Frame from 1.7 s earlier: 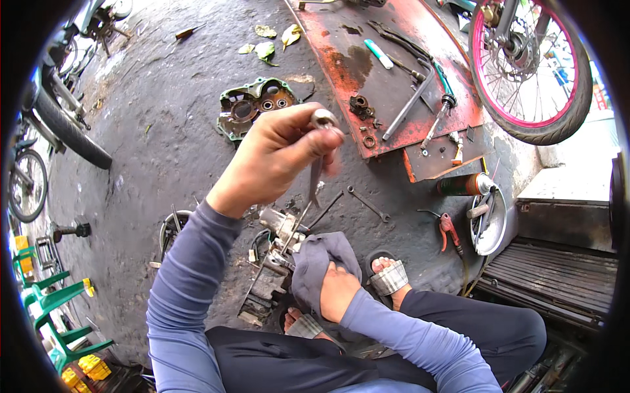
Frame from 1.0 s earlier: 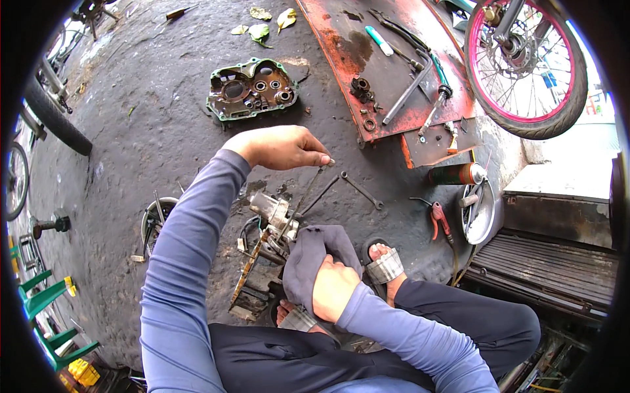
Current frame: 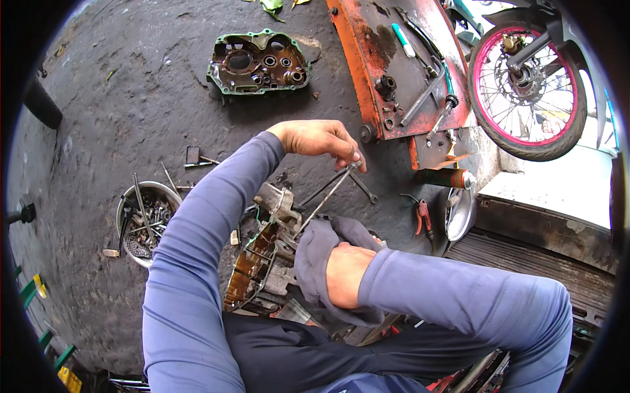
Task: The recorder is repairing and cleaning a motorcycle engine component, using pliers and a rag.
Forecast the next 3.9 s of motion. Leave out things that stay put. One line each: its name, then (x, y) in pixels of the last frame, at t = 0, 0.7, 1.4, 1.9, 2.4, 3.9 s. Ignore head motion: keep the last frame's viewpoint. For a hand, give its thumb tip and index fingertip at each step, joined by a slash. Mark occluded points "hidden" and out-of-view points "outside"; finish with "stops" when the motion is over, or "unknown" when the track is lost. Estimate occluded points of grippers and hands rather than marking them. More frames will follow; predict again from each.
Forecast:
silver combination wrench: hidden hidden (295, 130) (285, 125) (295, 173) (299, 124)
grey-purple rag: (317, 255) (331, 247) (334, 247) (326, 246) (341, 241) (331, 251)
engine crankcase half with long stud: (264, 255) (269, 256) (270, 260) (268, 261) hidden (274, 273)
left hand: (359, 161)/(355, 171) (359, 167)/(354, 168) (365, 175)/(353, 166) (359, 177)/(342, 164) (340, 174)/(335, 167) (362, 169)/(353, 164)
right hand: (327, 288)/(323, 278) (323, 285)/(325, 276) (329, 286)/(325, 254) (324, 277)/(327, 251) (315, 261)/(306, 233) (326, 276)/(318, 250)

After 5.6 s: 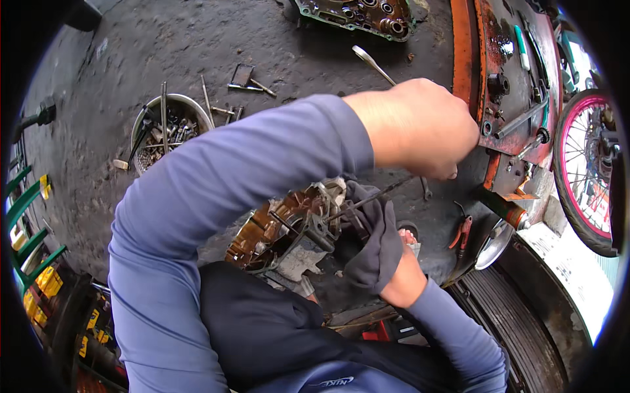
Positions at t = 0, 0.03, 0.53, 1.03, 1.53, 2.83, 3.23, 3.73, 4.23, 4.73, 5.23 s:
silver combination wrench: (379, 70) (377, 70) (380, 79) (383, 87) (385, 95) (489, 117) (494, 109) (496, 104) (496, 108) (497, 107) (461, 89)
grey-purple rag: (372, 241) (372, 241) (344, 269) (369, 261) (368, 220) (375, 296) (359, 309) (379, 313) (379, 314) (361, 334) (341, 292)
engine crankcase half with long stud: (290, 234) (290, 234) (278, 226) (282, 227) (287, 223) (304, 146) stops
left hand: (447, 171)/(439, 153) (446, 171)/(435, 150) (456, 171)/(451, 164) (460, 170)/(457, 161) (454, 172)/(443, 160) (470, 179)/(474, 172) (471, 179)/(471, 161) (478, 168)/(479, 157) (476, 174)/(475, 162) (477, 172)/(481, 161) (468, 171)/(481, 165)
right hand: (359, 263)/(358, 234) (359, 270)/(354, 241) (346, 290)/(368, 278) (351, 284)/(352, 262) (348, 247)/(346, 200) (373, 304)/(374, 278) (364, 283)/(366, 232) (373, 297)/(383, 250) (378, 307)/(386, 271) (363, 293)/(376, 285) (345, 292)/(371, 273)

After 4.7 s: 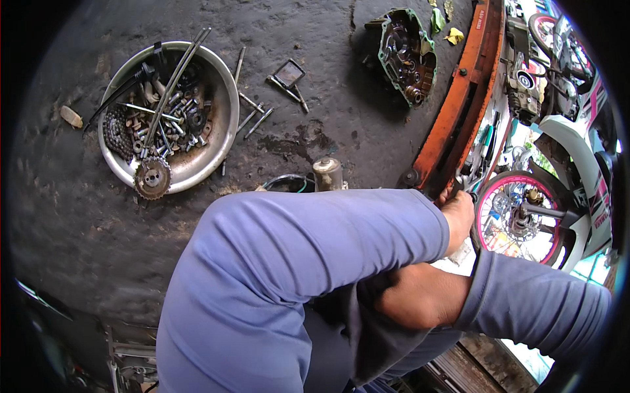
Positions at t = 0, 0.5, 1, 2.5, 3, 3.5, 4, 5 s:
silver combination wrench: (458, 187) (439, 169) (423, 171) (413, 162) (366, 222) (395, 223) (425, 224) (430, 229)
grey-purple rag: (379, 339) (352, 312) (343, 288) (321, 266) (318, 250) (316, 236) (337, 240) (337, 240)
engine crankcase half with long stud: (328, 177) (328, 177) (299, 287) (298, 283) (298, 270) (298, 257) stops
left hand: (432, 224)/(434, 217) (430, 224)/(435, 220) (421, 227)/(420, 222) (416, 222)/(412, 218) (393, 210)/(388, 201) (430, 234)/(429, 225) (437, 254)/(456, 244) (402, 219)/(421, 193)
right hand: (382, 309)/(384, 302) (366, 311)/(371, 294) (342, 311)/(340, 276) (328, 297)/(336, 278) (312, 265)/(313, 246) (350, 262)/(356, 240) (412, 207)/(421, 192) (430, 246)/(431, 239)

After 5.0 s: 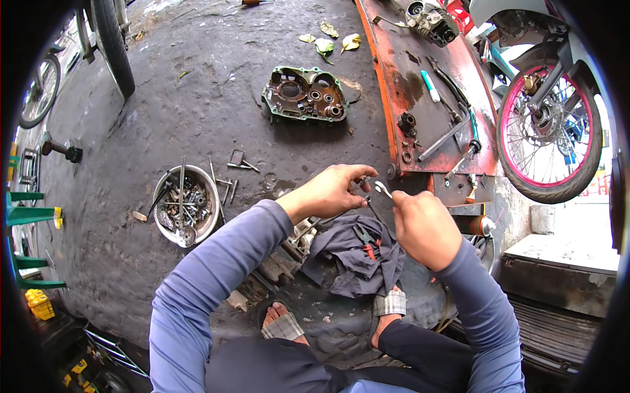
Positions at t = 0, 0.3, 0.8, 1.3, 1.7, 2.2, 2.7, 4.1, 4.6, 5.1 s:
silver combination wrench: (386, 192) (377, 184) (375, 183) (373, 182) (380, 199) (374, 197) hidden (426, 275) stops
engine crankcase half with long stud: (281, 260) (281, 260) (281, 260) (282, 240) (283, 240) (285, 237) (284, 239) (294, 241) stops
spray can with red straw: (472, 225) (472, 225) (472, 225) (472, 225) (472, 225) (472, 225) (472, 225) (472, 225) (477, 224) (450, 231)
left hand: (364, 201)/(374, 170) (365, 190)/(376, 178) (360, 188)/(367, 190) (296, 276)/(293, 234) (294, 282)/(294, 238) (292, 282)/(285, 229) (290, 281)/(281, 227) (364, 347)/(355, 323) (340, 339)/(327, 327) (307, 258)/(286, 227)
right hand: (400, 209)/(401, 201) (389, 202)/(390, 198) (367, 195)/(373, 193) (381, 200)/(383, 196) (375, 201)/(378, 195) (370, 199)/(365, 174) (367, 195)/(364, 182) (467, 243)/(481, 244) (483, 218)/(495, 216) (457, 236)/(466, 202)

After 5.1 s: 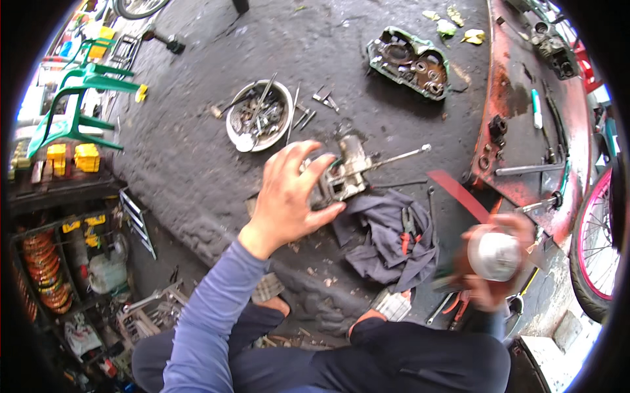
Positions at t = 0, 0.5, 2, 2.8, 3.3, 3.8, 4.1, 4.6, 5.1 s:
grey-purple rag: (386, 239) (386, 239) (386, 239) (425, 267) (455, 258) (414, 250) (395, 240) (385, 234) (381, 224)
red-handled pliers: (408, 234) hidden (404, 235) (388, 236) (364, 230) (357, 237) (376, 244) (365, 220) (352, 218)
engine crankcase half with long stud: (335, 182) (337, 181) (322, 186) (322, 186) (322, 186) (322, 186) (322, 186) (328, 187) (323, 188)
spray can with red straw: (490, 257) (400, 235) (522, 276) stops
left hand: (340, 202)/(333, 159) (340, 207)/(325, 170) (389, 265)/(379, 265) (399, 246)/(403, 235) (392, 244)/(393, 224) (380, 250)/(377, 244) (381, 260)/(356, 230) (325, 203)/(305, 164) (318, 196)/(304, 175)
right hand: (495, 274)/(523, 241) (383, 244)/(392, 201) (400, 256)/(413, 248) (433, 293)/(443, 292) (476, 293)/(474, 276) (403, 259)/(393, 241) (365, 254)/(374, 216) (361, 230)/(368, 204) (358, 241)/(357, 219)

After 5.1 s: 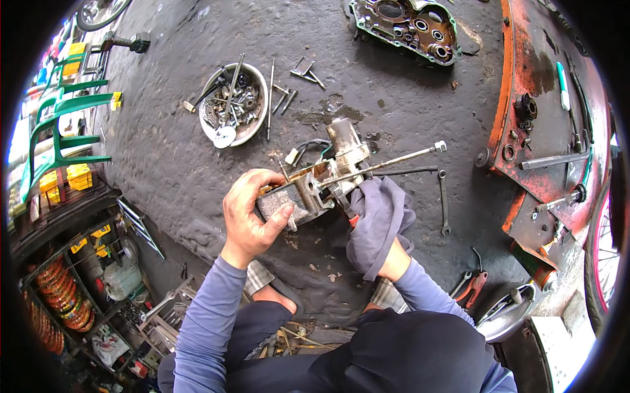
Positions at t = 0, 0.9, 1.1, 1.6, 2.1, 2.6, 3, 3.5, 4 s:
grey-purple rag: (379, 224) (384, 222) (386, 217) (369, 222) (356, 232) (364, 225) (337, 225) (322, 254) (336, 249)
red-handled pliers: (348, 210) (349, 212) (352, 213) (352, 213) (351, 226) (364, 217) (341, 216) hidden hidden
left hand: (298, 206)/(281, 179) (304, 234)/(285, 189) (306, 240)/(286, 194) (307, 234)/(292, 189) (306, 237)/(293, 198) (309, 241)/(292, 197) (304, 236)/(297, 197) (311, 243)/(303, 200) (311, 245)/(302, 202)
right hand: (355, 239)/(352, 215) (358, 215)/(366, 191) (358, 207)/(366, 184) (355, 207)/(376, 178) (351, 218)/(370, 189) (364, 217)/(359, 186) (324, 236)/(332, 196) (331, 274)/(343, 252) (336, 277)/(348, 253)

